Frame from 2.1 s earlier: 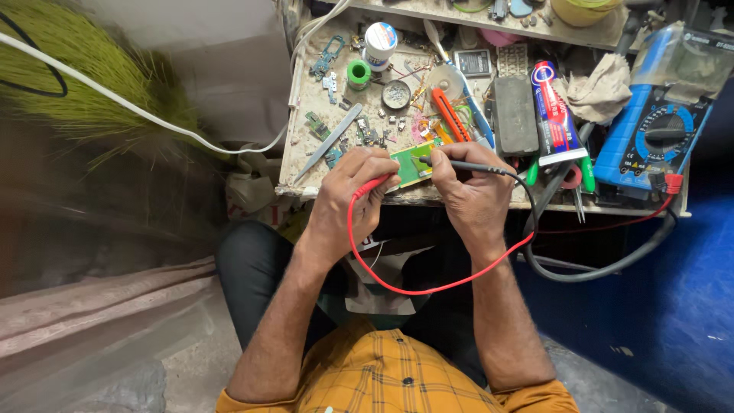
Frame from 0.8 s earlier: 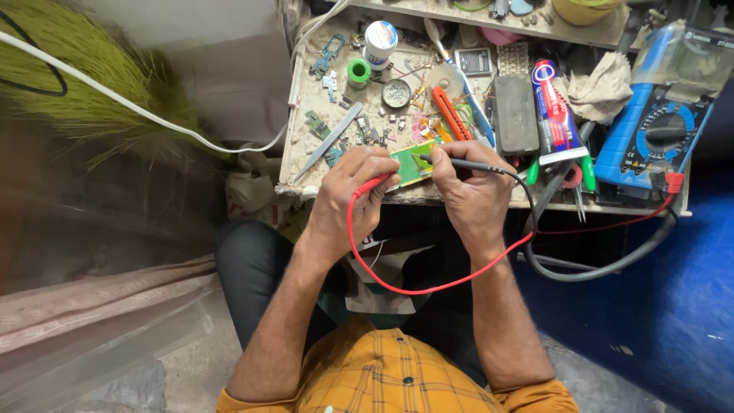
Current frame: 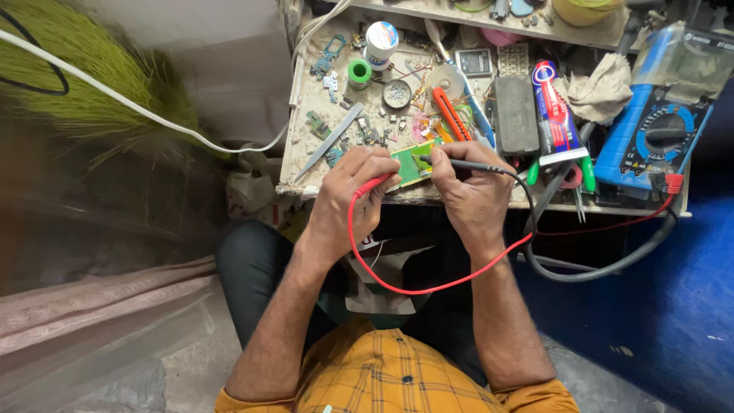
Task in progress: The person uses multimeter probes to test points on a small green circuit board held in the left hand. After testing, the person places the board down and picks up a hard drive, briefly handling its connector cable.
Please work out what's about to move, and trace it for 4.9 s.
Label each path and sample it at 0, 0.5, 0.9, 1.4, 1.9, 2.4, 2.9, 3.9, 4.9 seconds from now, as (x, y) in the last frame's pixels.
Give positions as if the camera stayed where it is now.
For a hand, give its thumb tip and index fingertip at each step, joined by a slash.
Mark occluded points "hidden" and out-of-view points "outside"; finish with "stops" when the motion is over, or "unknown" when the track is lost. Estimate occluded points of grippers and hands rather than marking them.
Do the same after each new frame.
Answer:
black multimeter probe: (462, 163) (463, 163) (465, 165) (466, 181) stops
right hand: (435, 151)/(440, 152) (436, 151)/(439, 153) (438, 152)/(441, 154) (440, 168)/(442, 160) (438, 169)/(440, 164) stops

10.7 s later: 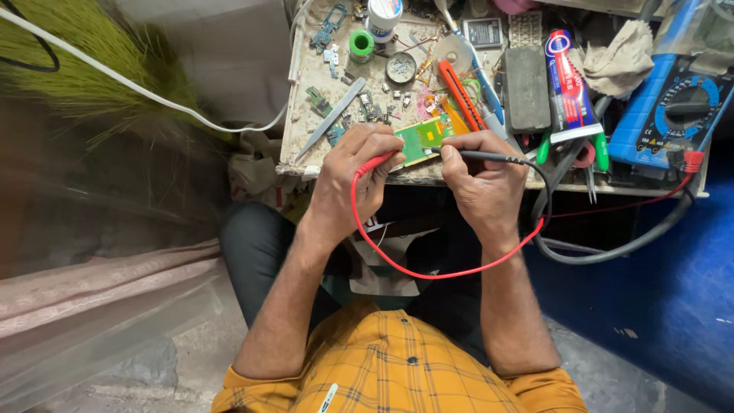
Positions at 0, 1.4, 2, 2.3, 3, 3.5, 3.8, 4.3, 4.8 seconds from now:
small green circuit board: (417, 141) (426, 154) (422, 142) stops
right hand: (447, 147)/(448, 146) (450, 143)/(449, 140) (446, 140)/(446, 138) (445, 141)/(446, 136) (439, 144)/(439, 136) (432, 147)/(434, 139) (432, 146)/(434, 139) (440, 139)/(441, 132) (436, 140)/(439, 131)

